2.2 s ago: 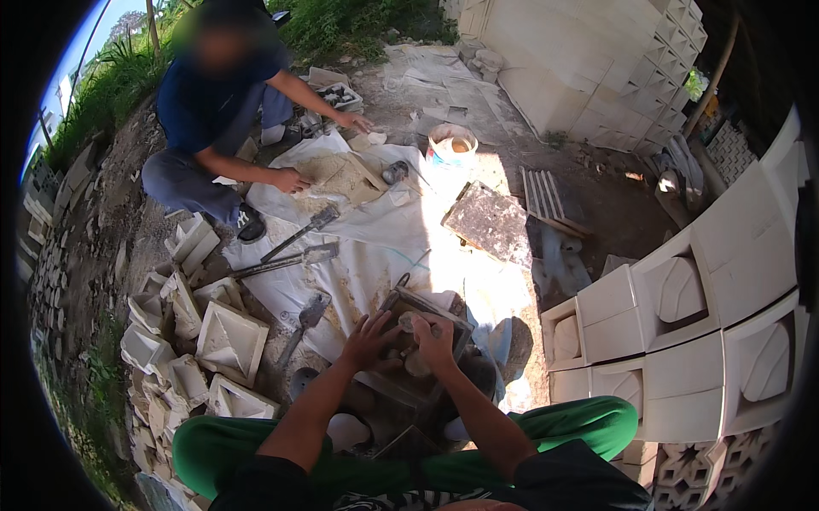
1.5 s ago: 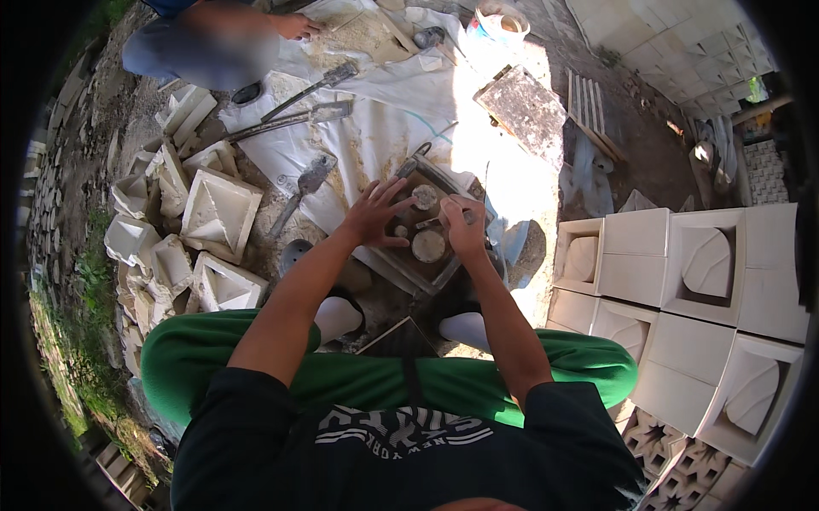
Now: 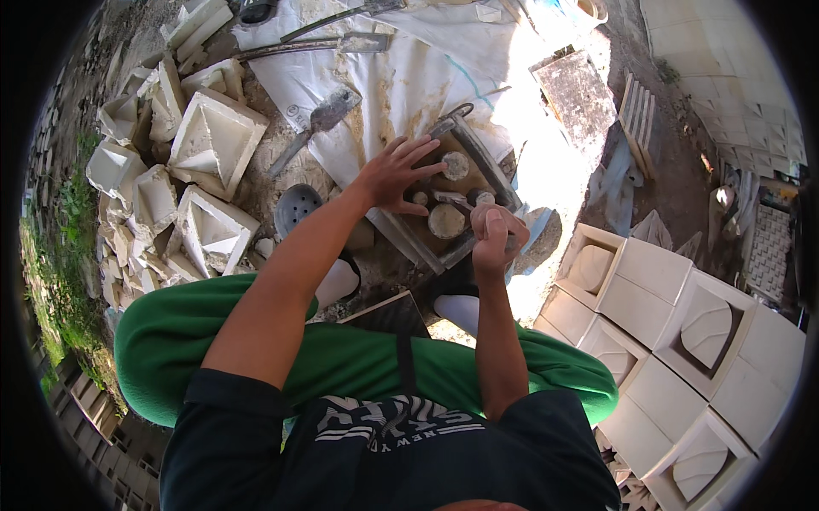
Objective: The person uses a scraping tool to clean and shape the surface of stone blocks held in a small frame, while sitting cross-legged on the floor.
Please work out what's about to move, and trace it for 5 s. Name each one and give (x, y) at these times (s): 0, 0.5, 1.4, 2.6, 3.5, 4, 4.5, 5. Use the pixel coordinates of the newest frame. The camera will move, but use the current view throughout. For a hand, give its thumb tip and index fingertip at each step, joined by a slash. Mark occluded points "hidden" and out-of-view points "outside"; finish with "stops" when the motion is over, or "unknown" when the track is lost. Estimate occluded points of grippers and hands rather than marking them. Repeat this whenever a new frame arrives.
metal scraping and tamping tool with flat head: (471, 211) (468, 207) (471, 194) (482, 198) (470, 199) (477, 199) stops
right hand: (493, 211)/(486, 230) (483, 203)/(482, 228) (490, 181)/(482, 204) (506, 176)/(501, 207) (495, 179)/(489, 208) (519, 181)/(512, 214) (513, 184)/(509, 216) (502, 185)/(498, 216)

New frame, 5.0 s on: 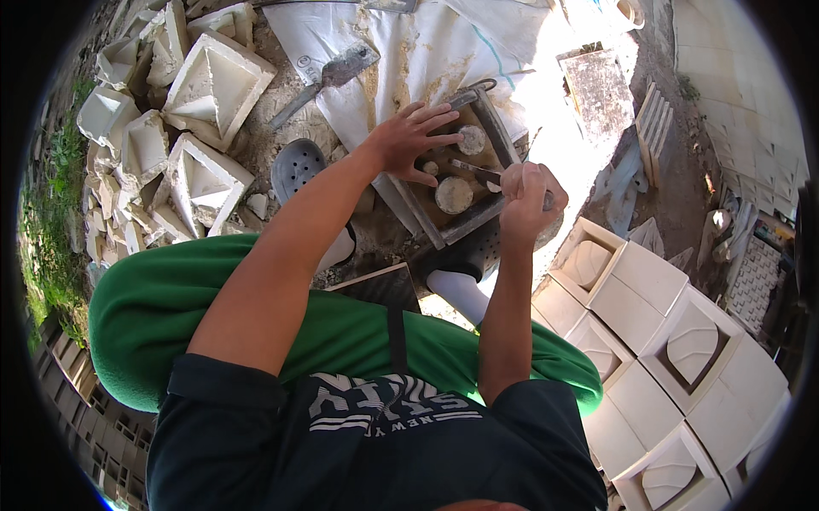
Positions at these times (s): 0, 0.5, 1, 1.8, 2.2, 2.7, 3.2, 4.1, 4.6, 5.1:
metal scraping and tamping tool with flat head: (498, 179) (488, 181) (486, 173) (488, 174) (503, 183) (504, 182) (500, 176) (489, 180) (502, 185) (477, 185)
right hand: (525, 169)/(515, 200) (518, 166)/(513, 198) (514, 157)/(511, 187) (523, 155)/(522, 186) (537, 162)/(526, 192) (537, 161)/(529, 188) (535, 158)/(529, 187) (487, 166)/(485, 171) (533, 153)/(509, 171) (483, 167)/(476, 190)

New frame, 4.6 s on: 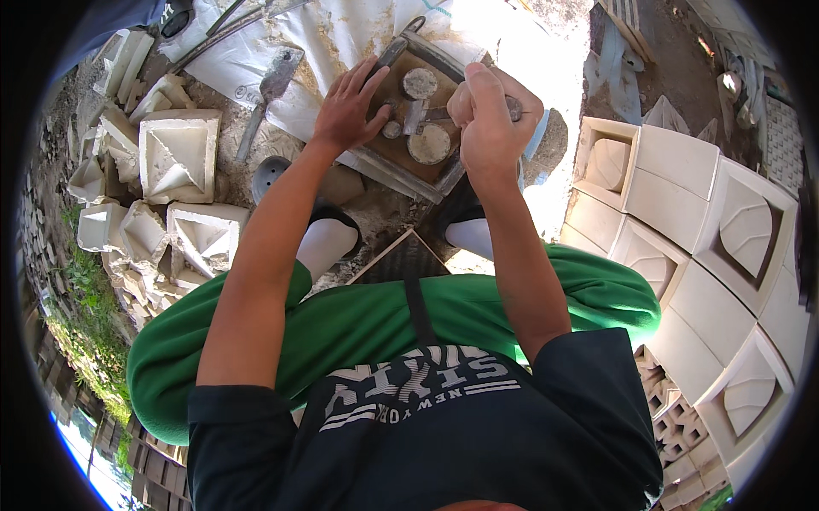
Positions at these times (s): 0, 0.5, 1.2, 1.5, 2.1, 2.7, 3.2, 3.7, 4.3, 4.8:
metal scraping and tamping tool with flat head: (447, 114) (424, 125) (433, 105) (450, 110) (442, 118) (430, 116) (432, 104) (439, 106) (452, 109) (443, 111)
left hand: (387, 106)/(387, 68) (395, 126)/(398, 75) (393, 129)/(411, 85) (395, 127)/(413, 86) (392, 127)/(410, 85) (394, 128)/(411, 86) (402, 136)/(401, 69) stops
right hand: (462, 65)/(448, 96) (420, 105)/(426, 131) (467, 70)/(463, 101) (501, 75)/(486, 103) (468, 89)/(461, 121) (439, 103)/(445, 125) (436, 87)/(444, 105) (450, 95)/(463, 111) (473, 93)/(477, 111) (458, 105)/(466, 117)

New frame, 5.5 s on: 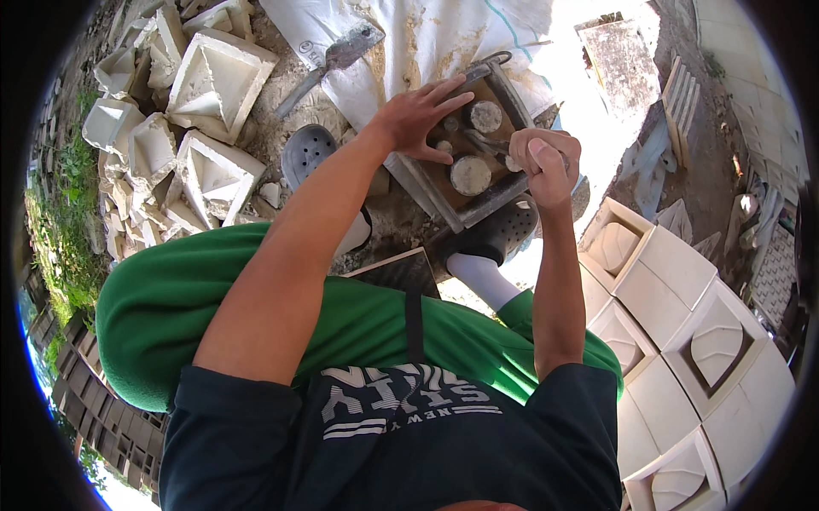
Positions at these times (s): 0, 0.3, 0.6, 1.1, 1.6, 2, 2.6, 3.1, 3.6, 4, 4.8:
metal scraping and tamping tool with flat head: (505, 149) (503, 149) (509, 149) (503, 155) (489, 158) (492, 149) (494, 151) (498, 143) (501, 144) (520, 161) (531, 164)
right hand: (534, 147)/(530, 164) (523, 152)/(528, 165) (526, 127)/(520, 151) (518, 147)/(515, 167) (501, 162)/(501, 170) (499, 138)/(497, 162) (501, 141)/(493, 158) (511, 140)/(514, 161) (505, 144)/(508, 156) (521, 158)/(524, 171) (542, 153)/(541, 179)

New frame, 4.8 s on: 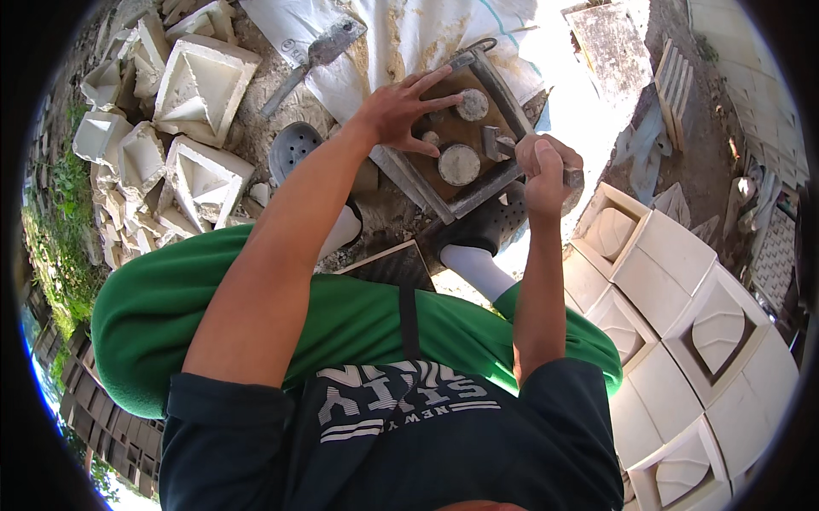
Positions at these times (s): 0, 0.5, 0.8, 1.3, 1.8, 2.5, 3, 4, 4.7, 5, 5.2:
metal scraping and tamping tool with flat head: (517, 151) (525, 169) (525, 163) (510, 147) (502, 148) (513, 153) (516, 160) (481, 139) (494, 140) (502, 146) (491, 140)
right hand: (528, 140)/(528, 166) (542, 162)/(536, 188) (538, 148)/(530, 175) (521, 142)/(526, 166) (518, 144)/(520, 163) (537, 151)/(545, 175) (529, 159)/(528, 175) (485, 131)/(498, 144) (510, 130)/(510, 158) (517, 128)/(523, 159) (518, 121)/(521, 155)

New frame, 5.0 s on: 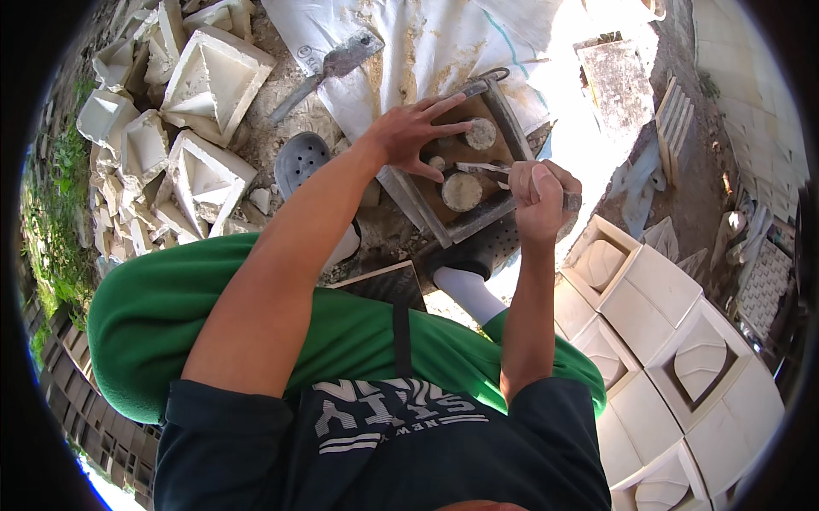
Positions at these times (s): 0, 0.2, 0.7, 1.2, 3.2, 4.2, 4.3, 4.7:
metal scraping and tamping tool with flat head: (508, 179) (498, 172) (498, 165) (496, 172) (487, 167) (471, 167) (485, 175) (513, 180)
right hand: (525, 163)/(526, 193) (526, 157)/(525, 190) (536, 148)/(529, 179) (538, 164)/(531, 195) (511, 158)/(504, 186) (504, 163)/(492, 188) (510, 169)/(498, 194) (545, 161)/(519, 182)

